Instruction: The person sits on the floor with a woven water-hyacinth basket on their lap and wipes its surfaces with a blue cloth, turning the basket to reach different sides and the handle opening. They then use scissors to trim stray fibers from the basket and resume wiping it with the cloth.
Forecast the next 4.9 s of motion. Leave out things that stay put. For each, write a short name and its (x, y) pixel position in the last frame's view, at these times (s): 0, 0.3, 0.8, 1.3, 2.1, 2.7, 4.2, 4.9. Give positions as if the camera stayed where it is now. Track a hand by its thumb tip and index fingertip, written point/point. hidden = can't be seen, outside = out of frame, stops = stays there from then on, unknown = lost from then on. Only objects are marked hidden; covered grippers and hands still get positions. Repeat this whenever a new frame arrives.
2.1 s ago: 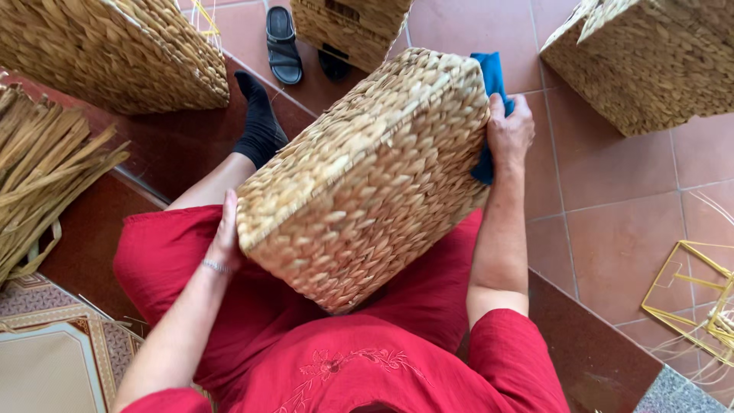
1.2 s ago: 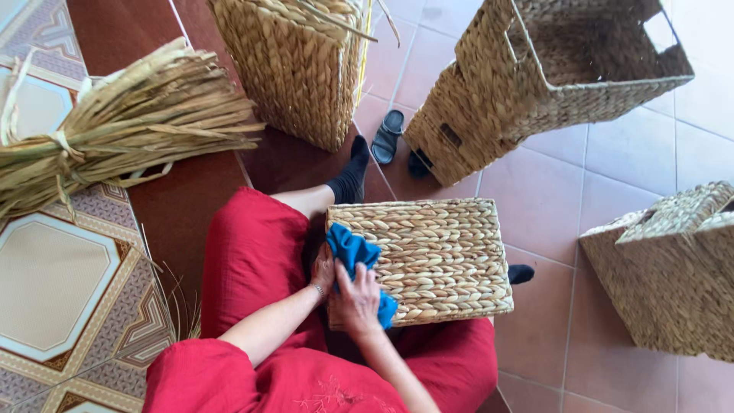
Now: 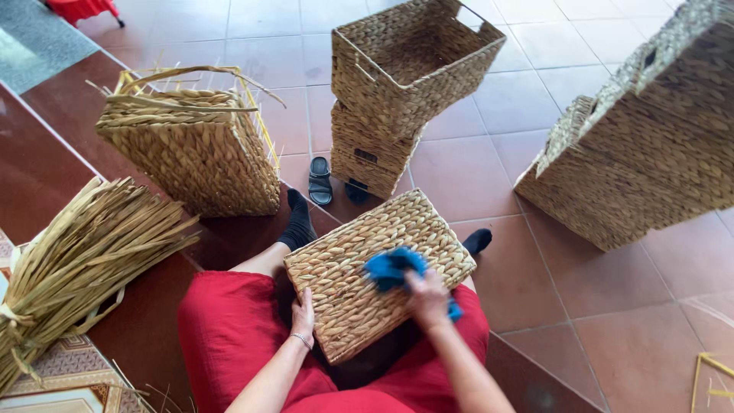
woven water-hyacinth basket: (376, 275) (361, 273) (372, 273) (374, 267) (376, 276) (380, 279) (370, 265) (375, 292)
blue cloth: (401, 273) (450, 251) (379, 292) (475, 250) (461, 257) (372, 267) (304, 311) (485, 270)
left hand: (309, 276)/(316, 278) (327, 295)/(310, 293) (308, 287)/(311, 285) (312, 297)/(310, 298) (299, 293)/(277, 278) (290, 282)/(283, 267) (277, 272)/(273, 265) (294, 304)/(291, 298)
right hand: (414, 282)/(406, 268) (433, 267)/(441, 252) (385, 300)/(385, 288) (474, 224)/(473, 224) (464, 224)/(473, 215) (390, 282)/(380, 271) (312, 335)/(306, 322) (479, 261)/(484, 259)

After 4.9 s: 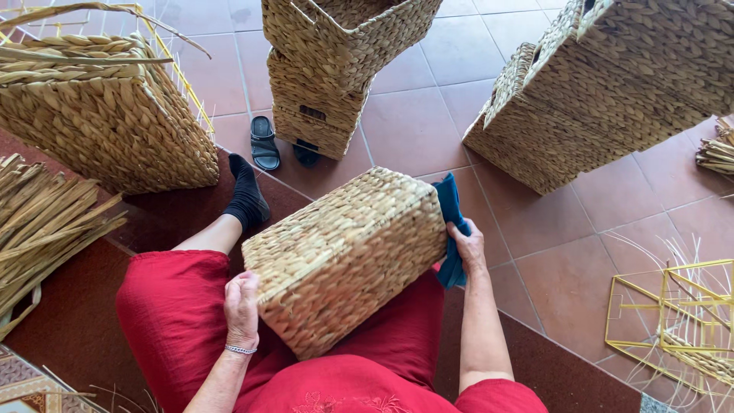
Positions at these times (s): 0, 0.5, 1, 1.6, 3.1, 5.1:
woven water-hyacinth basket: (344, 258) (339, 264) (356, 250) (349, 260) (469, 230) hidden
blue cloth: (451, 227) (422, 205) (287, 304) (433, 199) (474, 356) hidden
left hand: (258, 278)/(254, 273) (280, 290)/(271, 276) (257, 287)/(270, 279) (279, 299)/(292, 290) (428, 317)/(422, 250) unknown
right hand: (446, 219)/(449, 216) (420, 218)/(431, 211) (287, 334)/(294, 323) (442, 193)/(450, 190) (526, 350)/(511, 320) unknown

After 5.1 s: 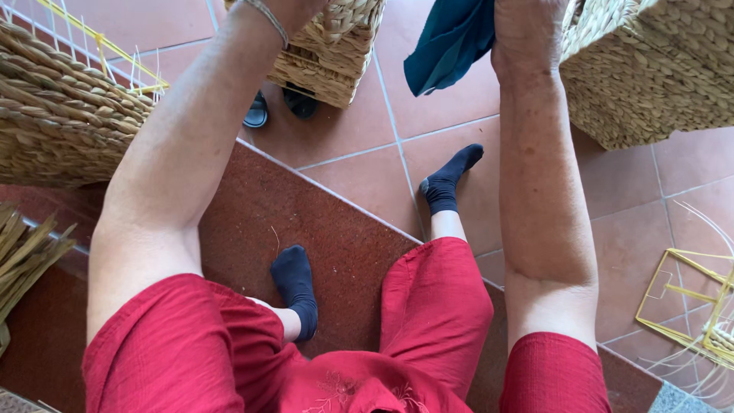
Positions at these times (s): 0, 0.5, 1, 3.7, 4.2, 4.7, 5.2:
woven water-hyacinth basket: hidden hidden hidden hidden (631, 141) (619, 159) (537, 197)
blue cloth: hidden hidden (440, 122) (584, 208) outside (642, 232) (622, 223)

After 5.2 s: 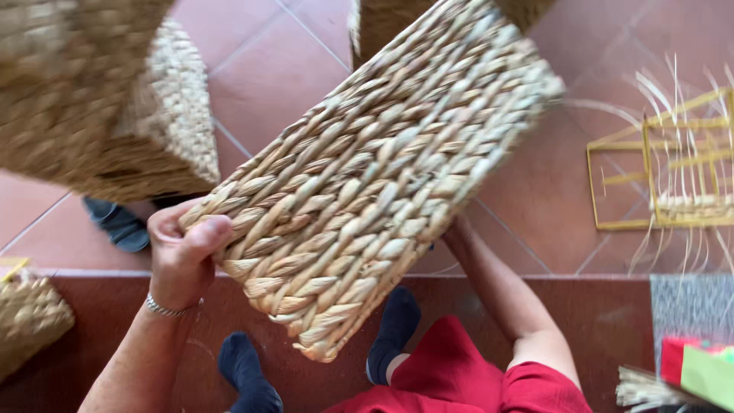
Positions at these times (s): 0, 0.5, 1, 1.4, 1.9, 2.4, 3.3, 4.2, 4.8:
woven water-hyacinth basket: (378, 178) (224, 329) (275, 295) (273, 295) (267, 290) (269, 322) (286, 330) (274, 327) (268, 350)
blue cloth: (461, 160) (351, 179) (250, 323) (244, 271) (231, 327) (259, 191) hidden hidden (241, 311)
left hand: (219, 219)/(231, 214) (151, 363)/(150, 385) (250, 339)/(244, 325) (248, 378)/(255, 375) (196, 358)/(206, 356) (199, 383)/(210, 396) (202, 393)/(222, 404) (197, 386)/(215, 394) (189, 389)/(206, 399)
right hand: (425, 180)/(416, 173) (336, 214)/(333, 186) (280, 346)/(250, 327) (261, 274)/(248, 252) (244, 352)/(234, 336) (255, 197)/(249, 173) unknown

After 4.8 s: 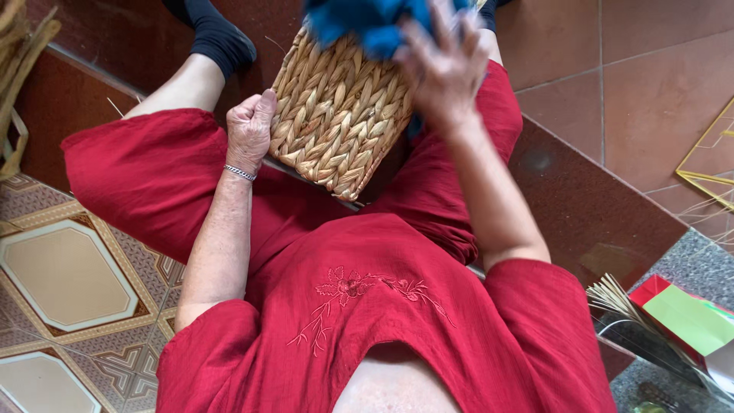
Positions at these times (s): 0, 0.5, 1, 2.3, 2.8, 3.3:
woven water-hyacinth basket: (350, 103) (354, 86) (352, 80) (355, 85) (359, 97) (351, 106)
blue cloth: (378, 23) outside outside outside outside (430, 23)
left hand: (271, 93)/(278, 114) (275, 73)/(275, 56) (326, 1)/outside outside unknown
right hand: (405, 46)/(409, 23) outside (453, 17)/outside (460, 16)/outside (465, 12)/outside (425, 54)/(424, 40)

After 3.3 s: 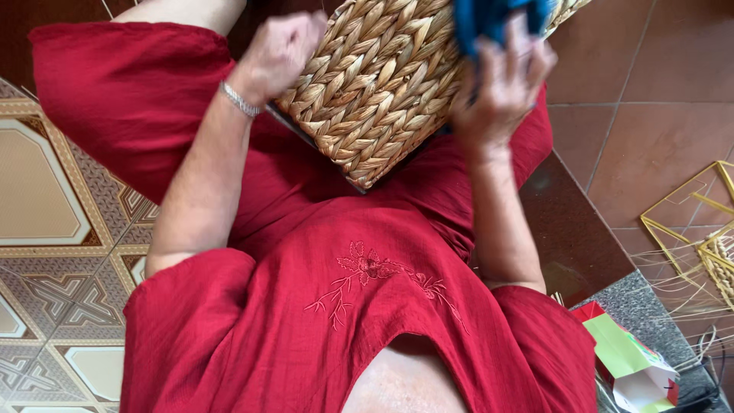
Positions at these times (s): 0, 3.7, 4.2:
woven water-hyacinth basket: (384, 86) (418, 45) (431, 32)
blue cloth: (495, 23) outside outside
left hand: (320, 24)/(314, 46) (305, 43)/(305, 54) outside
right hand: (478, 55)/(483, 39) outside outside

